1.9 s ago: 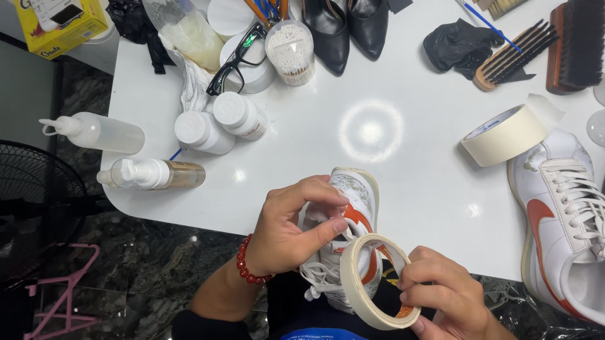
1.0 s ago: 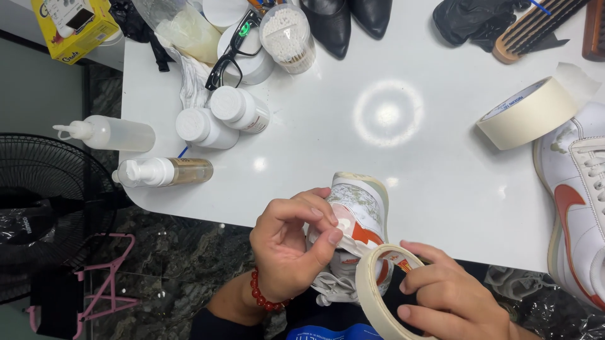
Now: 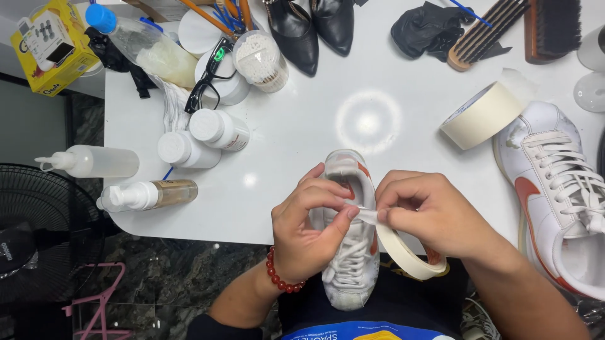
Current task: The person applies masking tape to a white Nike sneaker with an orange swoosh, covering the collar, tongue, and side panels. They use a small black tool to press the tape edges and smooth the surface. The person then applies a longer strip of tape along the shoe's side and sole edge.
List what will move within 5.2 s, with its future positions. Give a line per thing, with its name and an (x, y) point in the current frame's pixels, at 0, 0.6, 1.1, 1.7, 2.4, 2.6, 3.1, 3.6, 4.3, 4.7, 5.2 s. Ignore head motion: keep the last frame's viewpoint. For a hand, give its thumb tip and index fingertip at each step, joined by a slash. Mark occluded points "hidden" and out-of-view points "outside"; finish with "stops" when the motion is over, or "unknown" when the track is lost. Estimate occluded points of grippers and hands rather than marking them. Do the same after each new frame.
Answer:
white Nike sneaker with orange swoosh: (350, 231) (348, 244) (348, 244) (348, 244) (348, 244) (348, 244) (348, 244) (348, 244) (340, 245) (335, 241) (320, 253)
narrow roll of masking tape: (412, 246) (426, 262) (427, 267) (416, 261) (415, 259) (417, 260) (408, 192) (414, 195) stops
short strip of masking tape: (365, 216) (375, 232) (374, 237) (365, 228) (372, 224) (352, 210) (327, 198) (348, 214) (403, 206) (395, 306) (324, 327)
left hand: (355, 208)/(343, 199) (343, 209)/(333, 182) (389, 244)/(388, 203) (374, 233)/(367, 205) (371, 222)/(363, 203) (344, 202)/(331, 190) (310, 200)/(308, 167) (334, 223)/(334, 188) (335, 194)/(332, 150) (326, 282)/(295, 296) (335, 321)/outside
right hand: (384, 217)/(381, 225) (399, 233)/(392, 237) (399, 242)/(393, 247) (389, 241)/(380, 241) (394, 231)/(388, 233) (400, 223)/(393, 226) (398, 164)/(405, 173) (367, 223)/(367, 194) (417, 212)/(414, 202) (405, 293)/(404, 283) (343, 328)/(348, 319)

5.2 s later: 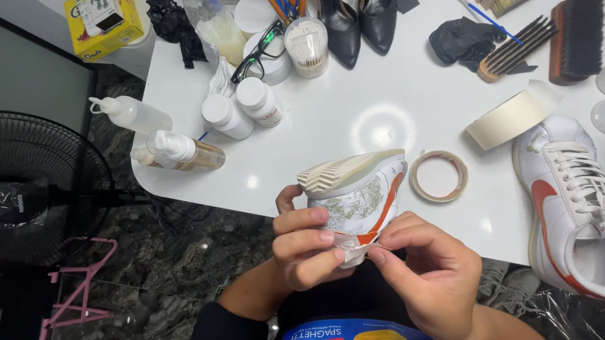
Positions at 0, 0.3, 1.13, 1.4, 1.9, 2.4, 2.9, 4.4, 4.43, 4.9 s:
short strip of masking tape: (360, 250) (362, 256) (358, 253) (361, 254) (368, 249) (359, 244) (358, 243) (340, 257) (336, 256) (351, 263)
left hand: (369, 250)/(339, 256) (371, 277)/(341, 259) (361, 260)/(342, 256) (360, 261)/(348, 254) (359, 260)/(349, 253) (352, 250)/(341, 246) (349, 250)/(336, 250) (355, 256)/(346, 249) (352, 256)/(343, 250) (364, 262)/(343, 254)
right hand: (376, 255)/(383, 244) (373, 261)/(382, 249) (374, 260)/(393, 231) (378, 257)/(394, 236) (371, 257)/(401, 228) (379, 250)/(389, 223) (373, 250)/(389, 221) (374, 260)/(385, 228) (376, 258)/(388, 226) (363, 273)/(367, 250)

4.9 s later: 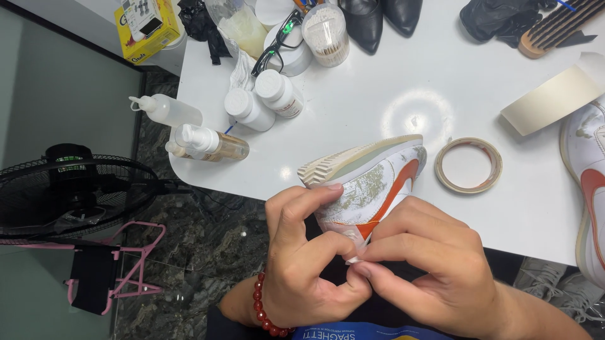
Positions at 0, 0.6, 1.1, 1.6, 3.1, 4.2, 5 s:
short strip of masking tape: (354, 261) (366, 251) (353, 237) (361, 237) (353, 232) (360, 234) (361, 232)
left hand: (369, 260)/(345, 251) (347, 257)/(341, 246) (337, 248)/(325, 241) (336, 247)/(332, 240) (345, 238)/(336, 240) (352, 238)/(343, 228) (345, 235)/(337, 230)
right hand: (366, 271)/(369, 248) (388, 248)/(388, 242) (388, 236)/(378, 221) (376, 246)/(371, 216) (383, 236)/(384, 216) (378, 234)/(383, 225) (379, 230)/(388, 223)

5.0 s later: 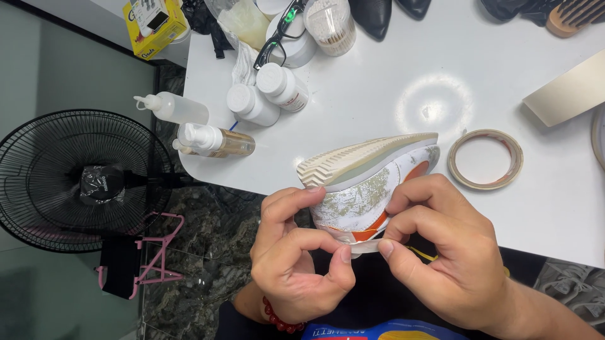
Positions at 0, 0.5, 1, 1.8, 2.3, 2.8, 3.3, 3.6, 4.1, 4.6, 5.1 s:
left hand: (348, 248)/(338, 244) (348, 244)/(338, 242) (342, 247)/(333, 246) (354, 238)/(335, 245) (352, 244)/(334, 246) (359, 247)/(340, 248) (363, 255)/(343, 247) (354, 251)/(341, 244) (351, 246)/(339, 245) (349, 244)/(337, 244) (346, 242)/(335, 241)
right hand: (385, 245)/(395, 238) (382, 238)/(391, 230) (380, 245)/(389, 237) (377, 245)/(387, 231) (386, 247)/(394, 230) (389, 250)/(399, 232) (390, 246)/(397, 237) (389, 246)/(396, 239) (382, 242)/(398, 229) (383, 243)/(392, 229) (375, 238)/(389, 225)

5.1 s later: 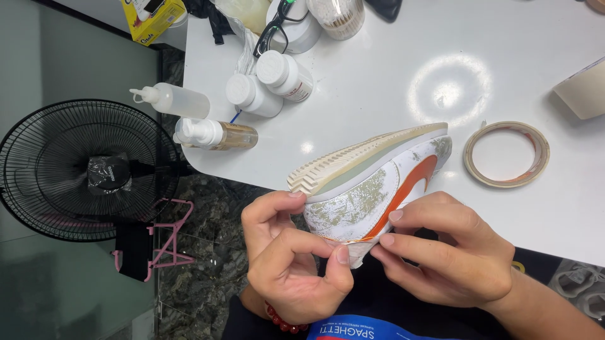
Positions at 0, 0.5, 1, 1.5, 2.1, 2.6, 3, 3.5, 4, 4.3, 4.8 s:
white Nike sneaker with orange swoosh: (367, 186) (368, 188) (367, 191) (367, 194) (367, 191) (365, 190) (366, 187) (366, 188) (373, 184) (376, 176) (373, 177)
left hand: (343, 248)/(331, 248) (348, 253)/(335, 254) (355, 255)/(339, 260) (354, 256)/(338, 259) (354, 259)/(337, 258) (352, 256)/(334, 257) (351, 250)/(332, 253) (339, 249)/(324, 254) (340, 243)/(324, 251) (338, 238)/(324, 246) (339, 238)/(326, 244)
right hand: (374, 245)/(388, 234) (377, 256)/(385, 241) (381, 260)/(387, 244) (381, 257)/(387, 240) (385, 259)/(390, 245) (379, 256)/(385, 243) (376, 251)/(381, 234) (372, 251)/(388, 225) (388, 237)/(381, 237) (386, 230)/(379, 229) (388, 234)/(382, 232)

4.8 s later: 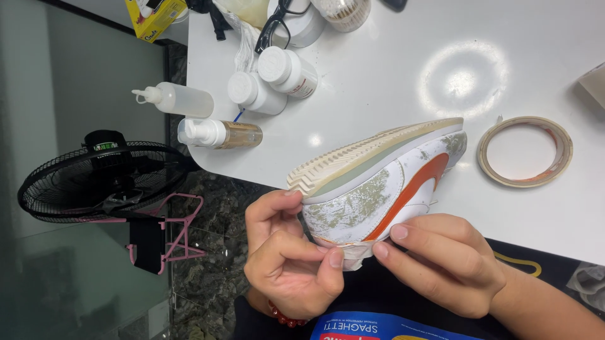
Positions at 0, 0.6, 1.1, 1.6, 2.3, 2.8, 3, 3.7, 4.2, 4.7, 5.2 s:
white Nike sneaker with orange swoosh: (375, 184) (367, 192) (366, 211) (372, 205) (375, 193) (373, 192) (374, 191) (364, 175) (364, 160) (369, 155) (392, 212)
short strip of masking tape: (357, 250) (354, 254) (358, 270) (358, 249) (367, 235) (364, 233) (368, 231) (340, 212) (333, 197) (343, 186) hidden
left hand: (339, 249)/(325, 254) (349, 247)/(319, 259) (342, 263)/(305, 261) (380, 248)/(326, 221) (374, 237)/(350, 230) (386, 240)/(337, 236) (384, 239)/(361, 234) (358, 204)/(360, 227) (350, 193)/(345, 208) (335, 172)/(326, 190) (328, 120)/(340, 104)
right hand: (391, 244)/(385, 243) (381, 248)/(377, 250) (352, 227)/(421, 188) (384, 202)/(432, 174) (369, 205)/(433, 180) (387, 198)/(428, 189) (388, 200)/(426, 191) (374, 197)/(410, 189) (371, 193)/(405, 182) (369, 189)/(407, 176) (425, 196)/(439, 118)

